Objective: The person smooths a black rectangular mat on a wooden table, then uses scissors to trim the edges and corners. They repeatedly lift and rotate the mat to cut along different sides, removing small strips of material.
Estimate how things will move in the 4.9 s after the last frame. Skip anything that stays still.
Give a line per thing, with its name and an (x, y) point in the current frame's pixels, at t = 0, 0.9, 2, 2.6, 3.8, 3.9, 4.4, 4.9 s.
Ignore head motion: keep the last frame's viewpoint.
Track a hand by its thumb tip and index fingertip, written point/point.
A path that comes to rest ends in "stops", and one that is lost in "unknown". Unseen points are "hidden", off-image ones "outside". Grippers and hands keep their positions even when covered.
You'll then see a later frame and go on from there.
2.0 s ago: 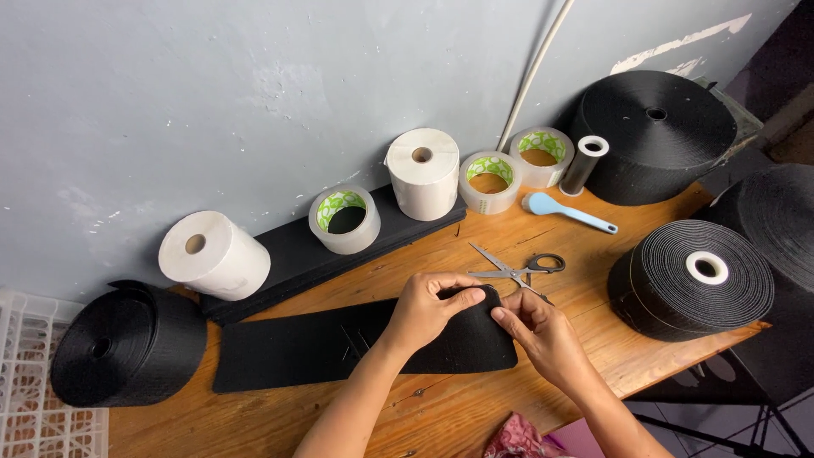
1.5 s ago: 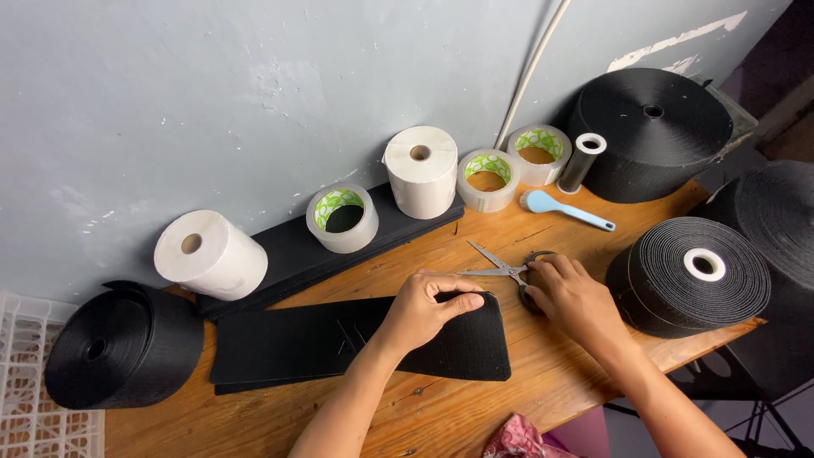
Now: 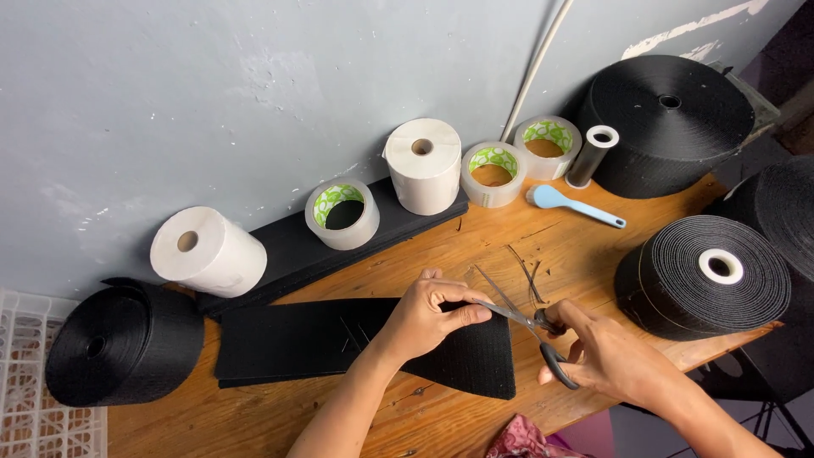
black rectangular mat: (359, 338) (362, 337) (361, 339) (358, 338) (352, 335) (351, 335) (340, 336) (335, 338)
black-handled scissors: (530, 324) (533, 330) (530, 335) (526, 333) (514, 316) (515, 311) (544, 285) (532, 284)
left hand: (491, 315)/(494, 312) (491, 317)/(499, 311) (495, 323)/(500, 322) (489, 317)/(491, 320) (480, 309)/(485, 307) (480, 309)/(484, 305) (463, 293)/(466, 285) (449, 280)/(453, 271)
right hand: (537, 378)/(546, 332) (535, 382)/(553, 340) (531, 389)/(553, 344) (529, 387)/(552, 344) (519, 365)/(550, 333) (519, 354)/(543, 334) (569, 314)/(569, 282) (505, 294)/(482, 279)

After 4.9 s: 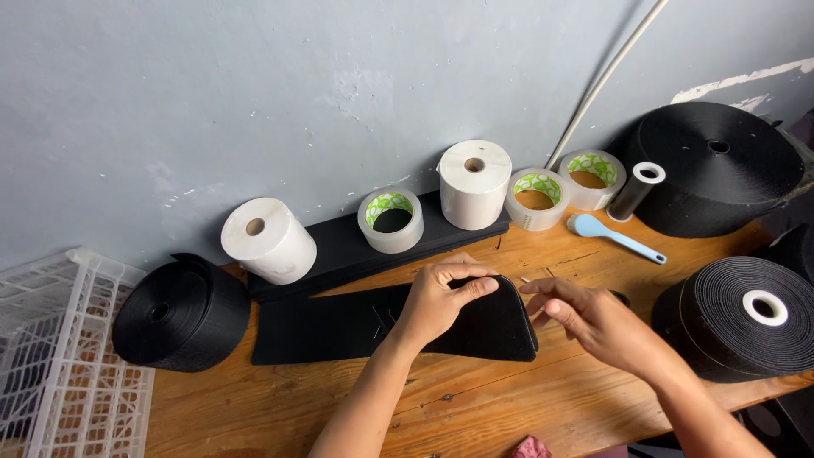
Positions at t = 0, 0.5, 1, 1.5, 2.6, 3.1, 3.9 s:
black rectangular mat: (385, 324) (378, 320) (381, 326) (381, 329) (376, 349) (370, 354) (368, 353)
left hand: (497, 283)/(500, 277) (478, 260)/(480, 254) (474, 259)/(476, 255) (473, 260)/(478, 255) (476, 258)/(473, 255) (472, 262)/(473, 259) (479, 273)/(469, 271)
right hand: (547, 305)/(523, 292) (501, 308)/(503, 305) (504, 312)/(504, 324) (510, 308)/(512, 329) (513, 302)/(499, 305) (508, 305)/(497, 305) (506, 317)/(493, 316)

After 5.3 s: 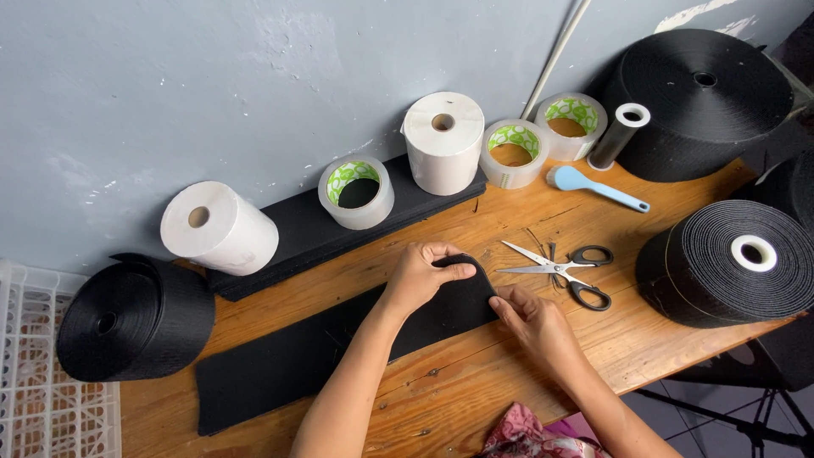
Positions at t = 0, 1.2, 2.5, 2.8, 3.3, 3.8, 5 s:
black-handled scissors: (557, 268) (558, 284) (504, 326) stops
left hand: (475, 269)/(472, 258) (473, 277)/(469, 271) (476, 287)/(473, 273) (478, 286)/(475, 276) (478, 288)/(476, 277) (477, 288)/(473, 277) (473, 287)/(454, 263)
right hand: (493, 304)/(491, 303) (573, 309)/(561, 300) (502, 345)/(505, 357) (502, 344)/(506, 357) (503, 346)/(512, 359) (504, 347)/(511, 360) (502, 351)/(517, 367)

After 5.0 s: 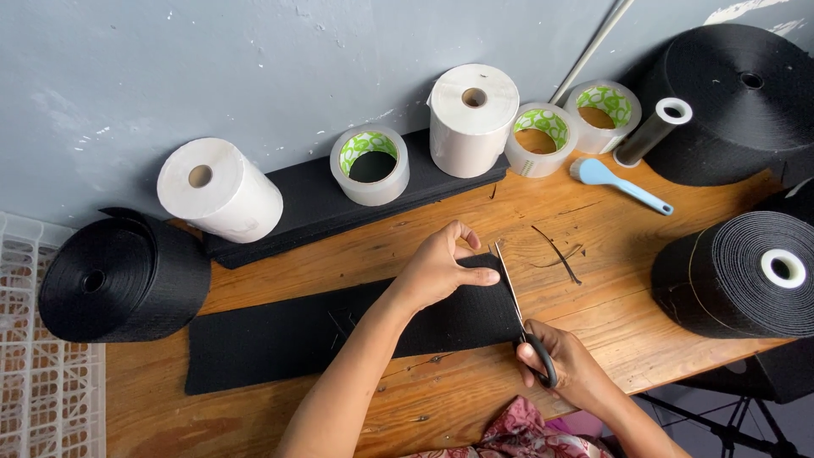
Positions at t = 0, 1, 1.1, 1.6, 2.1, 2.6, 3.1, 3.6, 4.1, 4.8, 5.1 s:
black rectangular mat: (348, 327) (349, 328) (348, 326) (348, 328) (348, 327) (346, 325) (346, 322) (338, 326) (340, 297) (249, 277) (298, 304)
black-handled scissors: (520, 321) (518, 320) (518, 319) (516, 319) (568, 292) (565, 261) stops
left hand: (495, 278)/(475, 252) (496, 283)/(473, 253) (496, 282)/(474, 253) (494, 283)/(472, 253) (495, 281)/(470, 253) (496, 276)/(469, 249) (490, 268)/(469, 236) (477, 276)/(476, 228) (389, 237)/(381, 223) (62, 235)/(42, 224) (165, 320)/(188, 287)
right hand: (517, 346)/(529, 363) (510, 345)/(529, 361) (513, 344)/(530, 362) (508, 342)/(530, 360) (568, 326)/(600, 312) (588, 291)/(595, 272) (490, 314)/(483, 304) (493, 302)/(488, 309) (480, 218)/(474, 190) (391, 312)/(395, 309) (428, 287)/(427, 270)

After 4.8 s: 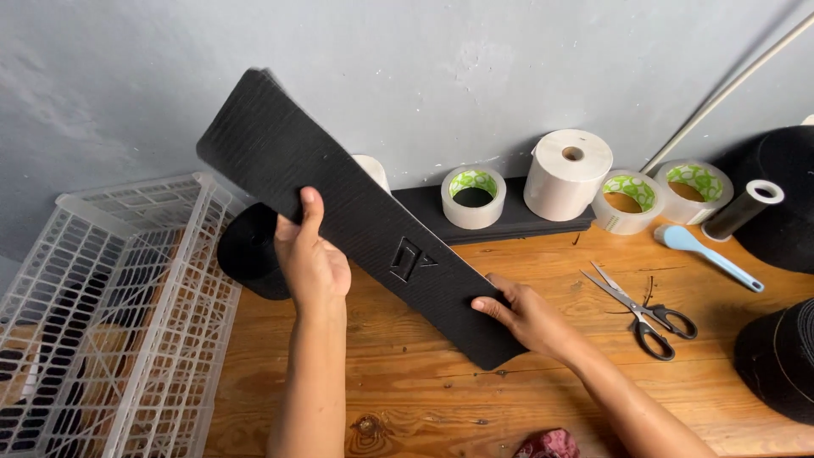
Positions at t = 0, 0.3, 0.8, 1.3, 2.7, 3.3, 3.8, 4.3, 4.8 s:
black rectangular mat: (388, 242) (405, 279) (436, 311) (440, 317) (409, 339) (416, 328) stops
left hand: (311, 180)/(302, 172) (316, 265)/(332, 249) (351, 304)/(366, 289) (350, 319)/(370, 299) (337, 352)/(326, 345) (345, 332)/(341, 316) (348, 331)/(344, 307) (381, 325)/(388, 283) (535, 291)/(527, 281)
right hand: (475, 305)/(478, 306) (511, 290)/(510, 279) (428, 304)/(435, 286) (408, 305)/(411, 289) (564, 307)/(584, 307) (535, 301)/(534, 286) (531, 303)/(531, 280) (531, 303)/(530, 266) (531, 303)/(537, 257)

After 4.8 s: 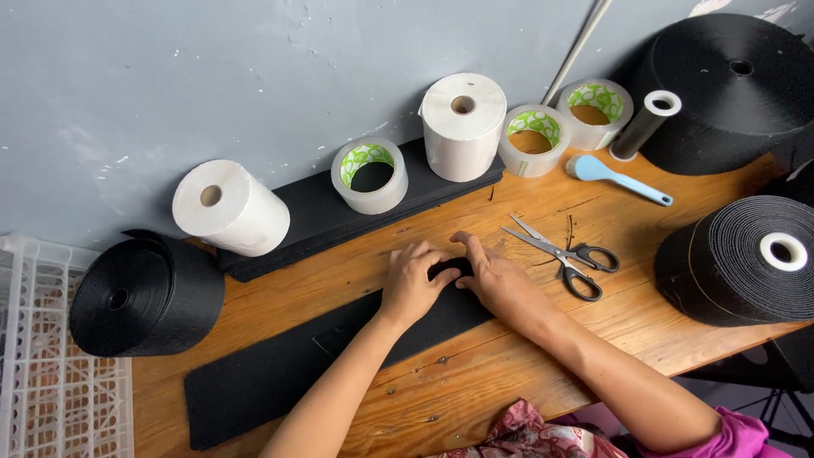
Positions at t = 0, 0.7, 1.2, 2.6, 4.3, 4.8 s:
left hand: (460, 271)/(449, 262) (458, 271)/(447, 261) (459, 269)/(449, 261) (418, 299)/(409, 285) (233, 384)/(222, 381) (230, 378)/(222, 373)
right hand: (458, 285)/(453, 234) (488, 293)/(492, 286) (469, 287)/(481, 290) (472, 279)/(478, 279) unknown

